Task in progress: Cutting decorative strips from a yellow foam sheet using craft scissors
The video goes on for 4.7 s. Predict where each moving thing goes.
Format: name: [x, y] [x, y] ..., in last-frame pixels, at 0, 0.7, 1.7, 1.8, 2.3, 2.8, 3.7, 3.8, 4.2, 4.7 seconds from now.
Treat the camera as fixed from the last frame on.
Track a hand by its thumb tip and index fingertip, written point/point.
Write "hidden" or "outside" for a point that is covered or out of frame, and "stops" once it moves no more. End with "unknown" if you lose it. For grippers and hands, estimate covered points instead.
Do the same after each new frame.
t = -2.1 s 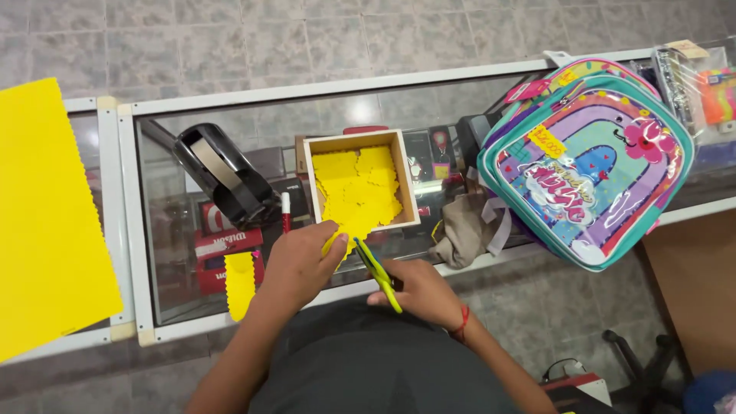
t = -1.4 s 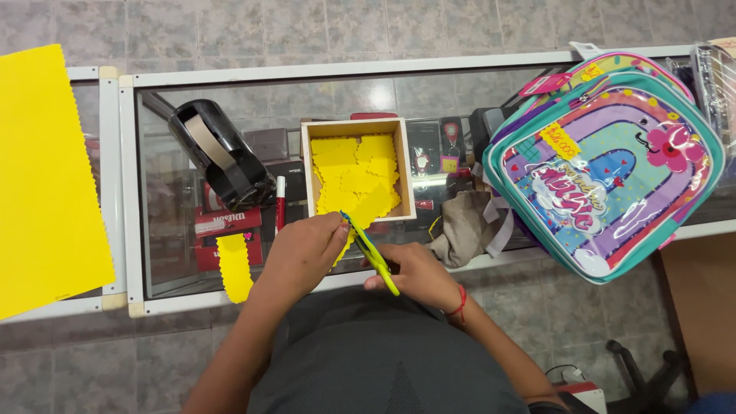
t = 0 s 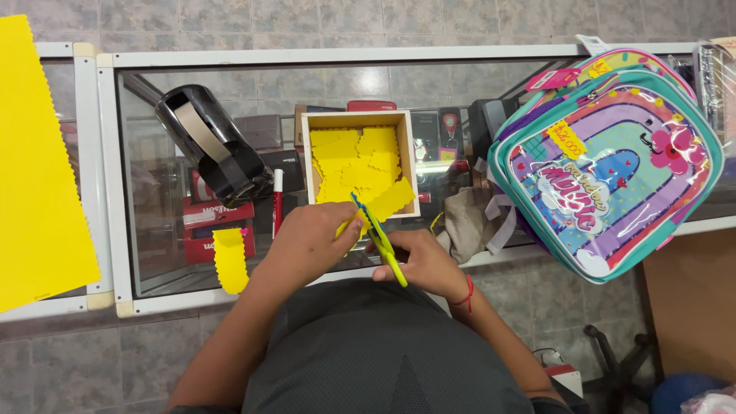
yellow-green and blue craft scissors: [381, 239] [388, 256] [385, 247] [385, 247] [384, 243] [385, 240] [392, 213] [409, 217] [427, 210] [380, 250]
yellow zigzag-edged foam strip: [347, 227] [344, 214] [347, 219] [347, 219] [355, 226] [357, 227] [328, 235] [323, 238] [364, 230] [350, 217]
left hand: [361, 221]/[357, 220] [350, 211]/[350, 216] [356, 218]/[353, 219] [357, 220]/[354, 217] [369, 231]/[364, 215] [372, 233]/[367, 218] [358, 202]/[354, 194] [351, 200]/[355, 193] [371, 233]/[373, 202] [343, 224]/[350, 223]
right hand: [363, 279]/[384, 265] [373, 291]/[377, 243] [368, 284]/[385, 265] [367, 285]/[385, 267] [360, 280]/[381, 268] [363, 275]/[383, 264] [373, 245]/[390, 236] [379, 243]/[393, 219] [392, 222]/[412, 211] [357, 281]/[374, 267]

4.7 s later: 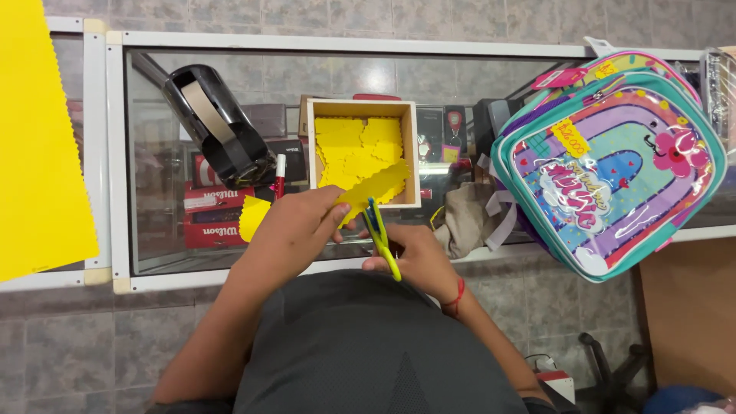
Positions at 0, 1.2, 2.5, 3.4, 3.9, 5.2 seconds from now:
yellow-green and blue craft scissors: [379, 236] [376, 233] [380, 219] [433, 213] [434, 194] [390, 235]
yellow zigzag-edged foam strip: [351, 201] [350, 201] [358, 204] [345, 208] [363, 246] [333, 191]
left hand: [344, 208]/[351, 208] [354, 204]/[353, 215] [366, 204]/[363, 207] [362, 212]/[359, 196] [383, 246]/[382, 231] [340, 208]/[335, 175]
right hand: [356, 265]/[372, 253] [351, 270]/[376, 248] [355, 253]/[374, 238] [404, 233]/[396, 212] [399, 230]/[417, 204] [379, 267]/[377, 228]

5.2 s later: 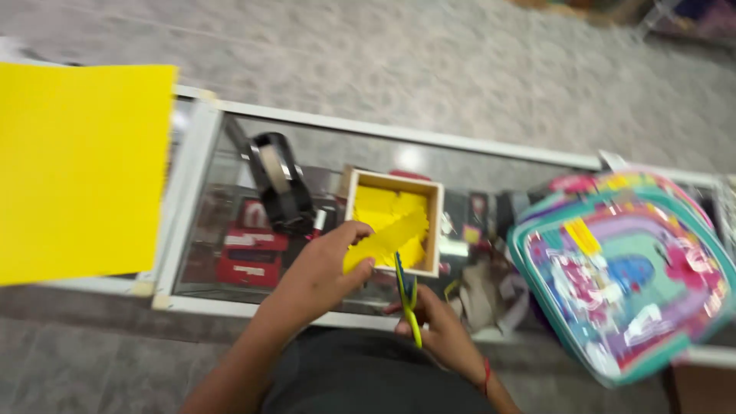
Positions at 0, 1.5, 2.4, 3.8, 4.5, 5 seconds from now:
yellow-green and blue craft scissors: [407, 301] [384, 275] [394, 276] [396, 276] [453, 259] [403, 288]
yellow zigzag-edged foam strip: [366, 251] [281, 272] [286, 275] [276, 272] [352, 264] [351, 242]
left hand: [369, 266]/[369, 237] [363, 255]/[367, 230] [371, 252]/[375, 224] [371, 260]/[371, 221] [348, 263]/[359, 247] [340, 243]/[345, 238]
right hand: [393, 330]/[397, 292] [363, 302]/[379, 301] [373, 300]/[383, 294] [377, 301]/[389, 296] [418, 252]/[442, 252] [378, 304]/[390, 281]

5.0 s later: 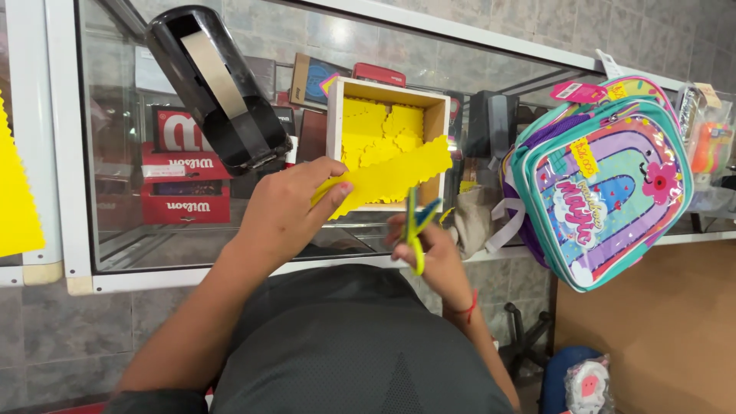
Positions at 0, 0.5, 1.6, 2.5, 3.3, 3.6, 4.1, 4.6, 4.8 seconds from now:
yellow-green and blue craft scissors: [414, 228] [388, 228] [390, 232] [390, 231] [396, 240] [396, 233] [399, 235] stops
yellow zigzag-edged foam strip: [359, 186] [362, 199] [365, 204] [363, 204] [364, 191] [360, 198] [363, 200] stops
left hand: [346, 189]/[349, 180] [366, 206]/[365, 191] [366, 204]/[365, 201] [371, 201]/[367, 197] [366, 189]/[363, 184] [370, 194]/[365, 187] [378, 205]/[368, 190] stops
right hand: [390, 250]/[394, 218] [365, 256]/[385, 246] [371, 262]/[380, 246] [369, 260]/[384, 254] [380, 265]/[385, 246] [381, 258]/[386, 240] [384, 261]/[391, 251] [387, 258]/[391, 254] [389, 257]/[390, 247]

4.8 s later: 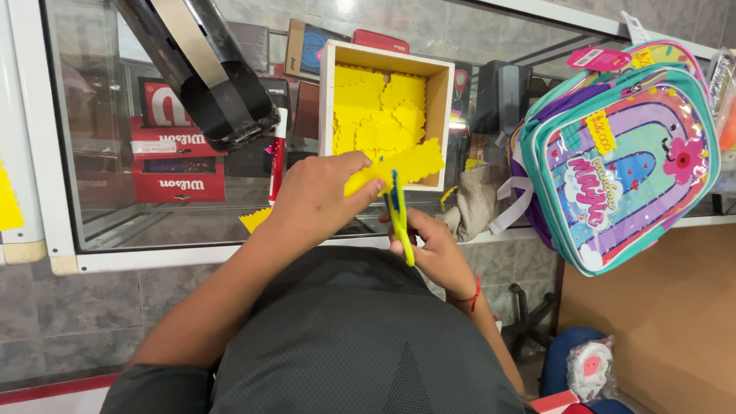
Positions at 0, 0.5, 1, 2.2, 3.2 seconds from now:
yellow-green and blue craft scissors: [399, 216] [413, 203] [413, 208] [465, 203] [462, 211]
yellow zigzag-edged foam strip: [361, 179] [364, 169] [359, 167] [366, 195] [397, 204]
left hand: [377, 182]/[366, 166] [377, 170]/[375, 151] [371, 177]/[371, 157] [377, 182]/[379, 176] [392, 196]/[394, 185]
right hand: [384, 239]/[386, 228] [392, 229]/[396, 205] [399, 233]/[406, 208] [428, 212]/[445, 194] [423, 211]/[447, 192]

